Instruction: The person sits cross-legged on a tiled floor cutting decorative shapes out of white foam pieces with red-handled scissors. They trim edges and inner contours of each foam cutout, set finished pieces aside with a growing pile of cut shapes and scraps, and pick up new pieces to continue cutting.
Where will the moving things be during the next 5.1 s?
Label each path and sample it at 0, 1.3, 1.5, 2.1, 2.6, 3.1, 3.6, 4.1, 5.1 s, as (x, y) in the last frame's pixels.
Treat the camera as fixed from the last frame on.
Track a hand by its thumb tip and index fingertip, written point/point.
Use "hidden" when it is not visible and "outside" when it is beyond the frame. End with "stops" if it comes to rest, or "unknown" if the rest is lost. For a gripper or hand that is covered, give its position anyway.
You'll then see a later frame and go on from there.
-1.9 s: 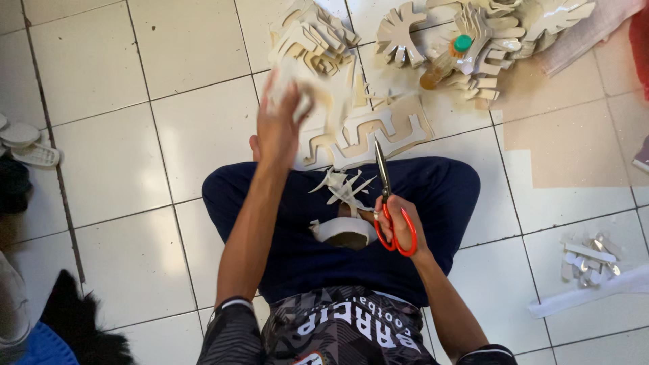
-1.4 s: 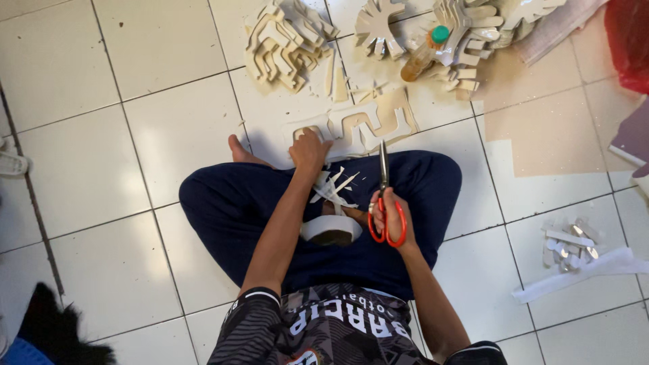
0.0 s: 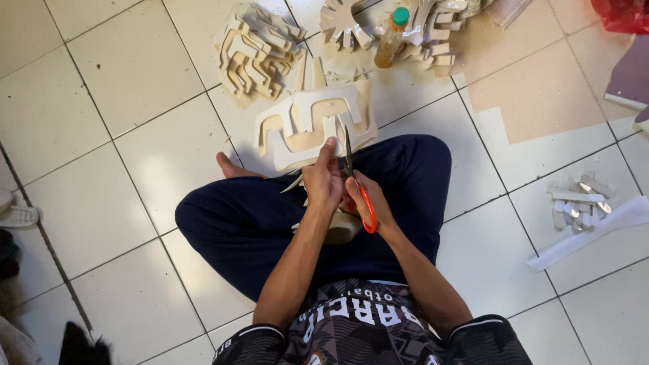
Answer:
red-handled scissors: (353, 182) (358, 194) (357, 196) (341, 193) (343, 202) (331, 197) (339, 213) (345, 213) (346, 181)
cream foam sheet with white shapes: (312, 124) (303, 128) (317, 131) (310, 128) (290, 149) (263, 145) (280, 164) (280, 169) (252, 151)
left hand: (328, 142)/(322, 134) (306, 157)/(304, 145) (302, 171)/(301, 160) (311, 161)/(309, 142) (288, 136)/(289, 125) (280, 156)/(274, 140) (291, 172)/(282, 150) (295, 180)/(288, 161) (271, 171)/(269, 162)
right hand: (349, 178)/(343, 188) (359, 194)/(346, 201) (357, 203)/(351, 210) (345, 193)/(328, 199) (329, 201)/(328, 206) (332, 192)/(317, 206) (328, 200)/(318, 208) (328, 201)/(330, 215) (341, 181)/(338, 189)

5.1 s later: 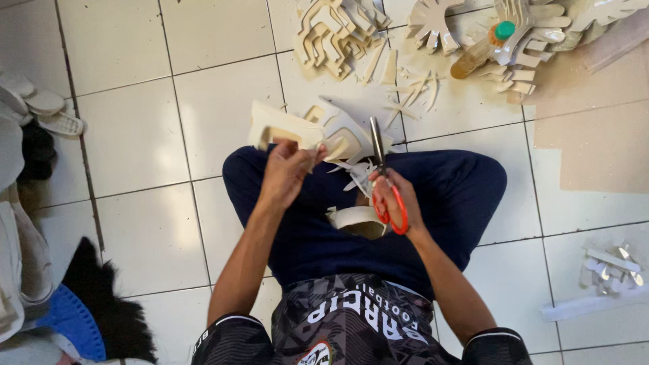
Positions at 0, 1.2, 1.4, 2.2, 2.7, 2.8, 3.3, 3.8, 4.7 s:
red-handled scissors: (383, 180) (378, 199) (378, 203) (380, 199) (386, 202) (388, 203) (396, 197) (393, 200) (369, 195)
cream foam sheet with white shapes: (343, 132) (343, 132) (343, 132) (343, 132) (343, 132) (343, 132) (343, 132) (339, 128) (335, 89)
U-shaped white foam cutout: (286, 127) (319, 135) (321, 138) (350, 178) (343, 188) (342, 188) (328, 28) (336, 37) (336, 37)
left hand: (312, 150)/(313, 141) (341, 172)/(342, 138) (343, 169)/(337, 145) (341, 148)/(341, 132) (350, 163)/(353, 143) (347, 166)/(351, 148) (301, 48)/(294, 41) (340, 118)/(315, 112) (328, 94)/(332, 92)
right hand: (379, 179)/(372, 186) (374, 206)/(364, 207) (372, 205)/(370, 214) (372, 202)/(370, 209) (386, 208)/(374, 212) (387, 209)/(377, 213) (394, 192)/(381, 198) (388, 194)/(376, 202) (370, 190)/(355, 193)

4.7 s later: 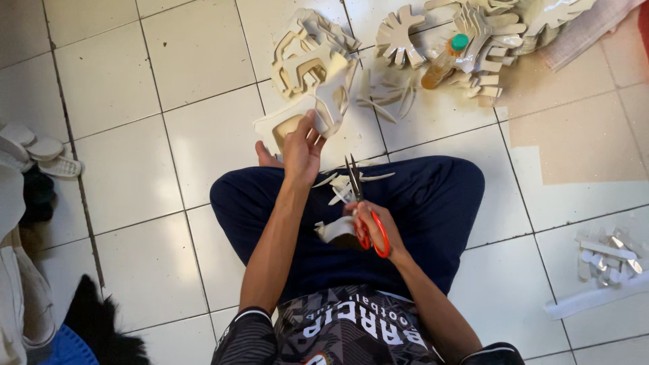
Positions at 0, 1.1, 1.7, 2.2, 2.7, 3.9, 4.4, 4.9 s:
red-handled scissors: (361, 208) (357, 199) (361, 201) (367, 212) (367, 214) (377, 212) (400, 205) (421, 202)
cream foam sheet with white shapes: (309, 109) (333, 165) (332, 139) (358, 144) stops
U-shaped white foam cutout: hidden hidden (306, 165) (309, 149) (312, 159) (328, 198) (292, 73) (310, 63)
left hand: (310, 115)/(314, 113) (326, 166)/(329, 167) (328, 168)/(332, 165) (332, 174)/(321, 161) (331, 166)/(328, 165) (337, 179)/(339, 162) (285, 89)/(274, 80) (365, 140)/(353, 121)
right hand: (360, 203)/(347, 207) (353, 193)/(352, 214) (360, 201)/(346, 203) (363, 215)/(349, 204) (363, 217)/(353, 223) (374, 216)/(359, 217) (405, 200)/(386, 210) (428, 194)/(406, 204)

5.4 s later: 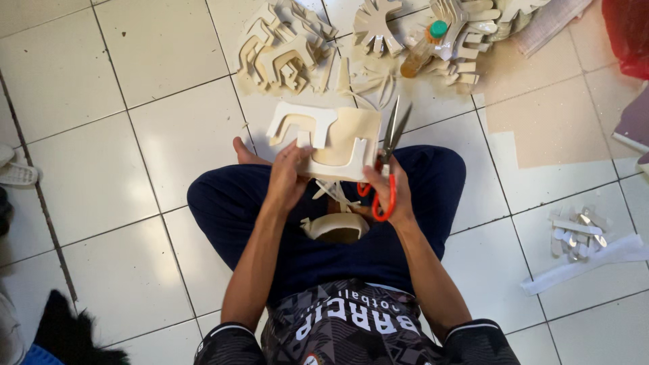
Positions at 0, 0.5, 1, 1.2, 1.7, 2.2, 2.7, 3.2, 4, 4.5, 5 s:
red-handled scissors: (386, 167) (361, 194) (361, 202) (350, 200) (357, 193) (359, 187) (358, 203) (360, 209) (364, 214) (349, 208) (363, 226)
cream foam sheet with white shapes: (327, 140) (295, 121) (291, 126) (296, 131) (307, 143) (314, 148) (299, 125) (312, 142) (314, 161) (329, 162) (333, 184)
left hand: (302, 145)/(311, 137) (307, 141)/(304, 132) (304, 144)/(297, 131) (314, 154)/(304, 139) (326, 164)/(318, 150) (329, 172)/(328, 161) (298, 167)/(305, 162) (314, 170)/(306, 144) (306, 194)/(294, 170) (320, 170)/(318, 149) (309, 153)/(316, 155)
right hand: (368, 167)/(368, 159) (356, 193)/(343, 193) (366, 200)/(346, 207) (349, 202)/(334, 196) (354, 195)/(347, 209) (363, 188)/(340, 183) (354, 207)/(343, 205) (360, 213)/(345, 215) (353, 227)/(361, 222) (348, 208)/(338, 219) (345, 221)/(347, 230)

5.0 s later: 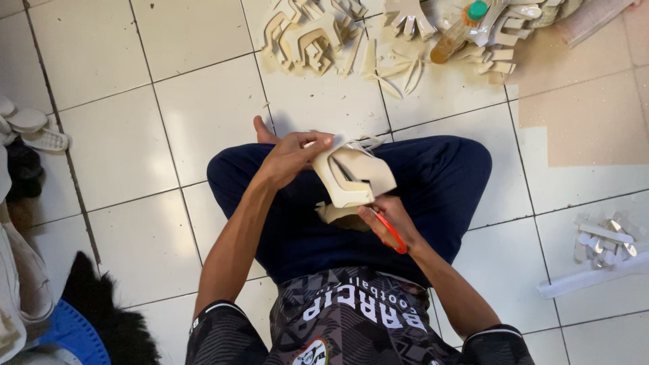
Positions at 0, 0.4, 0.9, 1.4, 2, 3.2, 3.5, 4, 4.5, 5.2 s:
red-handled scissors: (377, 215) (377, 213) (368, 200) (369, 204) (378, 207) (386, 206) (388, 183) (372, 185) stops
cream foam sheet with white shapes: (352, 169) (334, 147) (330, 124) (334, 135) (348, 149) (337, 134) (344, 139) (356, 147) stops
U-shaped white foam cutout: hidden hidden hidden hidden hidden (339, 200) (332, 195) (311, 116) (303, 126) (324, 137)
left hand: (328, 138)/(335, 140) (316, 142)/(314, 128) (318, 137)/(307, 127) (331, 147)/(324, 133) (346, 161)/(341, 144) (329, 173)/(330, 166) (314, 162)/(318, 146) (328, 140)/(323, 138) (336, 151)/(329, 136) (336, 149)/(332, 147)
right hand: (360, 208)/(361, 218) (363, 207)/(361, 213) (360, 199)/(354, 204) (353, 202)/(353, 201) (364, 195)/(362, 195) (378, 203)/(363, 206) (386, 182)/(380, 195) (367, 187)/(359, 192) (370, 183)/(364, 198) (367, 196)/(360, 202)

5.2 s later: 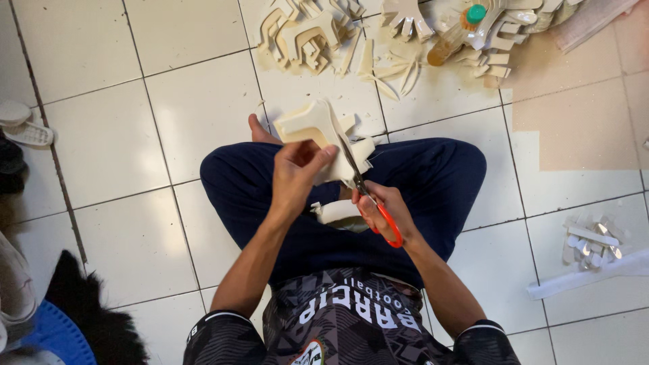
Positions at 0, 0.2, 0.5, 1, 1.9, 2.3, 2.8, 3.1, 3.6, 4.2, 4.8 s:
red-handled scissors: (363, 190) (370, 196) (367, 193) (370, 192) (374, 201) (371, 209) (371, 213) (376, 212) (410, 191) (395, 182) (443, 212)
cream foam sheet with white shapes: (360, 152) (360, 152) (360, 152) (360, 152) (360, 152) (360, 152) (360, 152) (360, 152) (360, 152) (355, 122) (465, 225)
U-shaped white foam cutout: (319, 137) (327, 147) (331, 154) (339, 165) (292, 132) (298, 135) (294, 130) (301, 132) (307, 37) stops
left hand: (332, 149)/(327, 147) (342, 160)/(337, 169) (336, 152)/(335, 140) (337, 154)/(337, 139) (321, 161)/(316, 161) (324, 162)/(321, 162) (318, 164)/(316, 164) (322, 165)/(315, 168) (302, 60)/(281, 62) (349, 132)/(342, 122) (413, 216)/(427, 178)
right hand: (362, 197)/(355, 203) (365, 195)/(354, 199) (359, 197)/(358, 207) (367, 193)/(357, 203) (367, 209)/(369, 204) (377, 213)/(360, 219) (380, 216)/(361, 226) (393, 208)/(369, 228) (421, 183)/(397, 195) (399, 174)/(382, 188) (426, 199)/(431, 191)

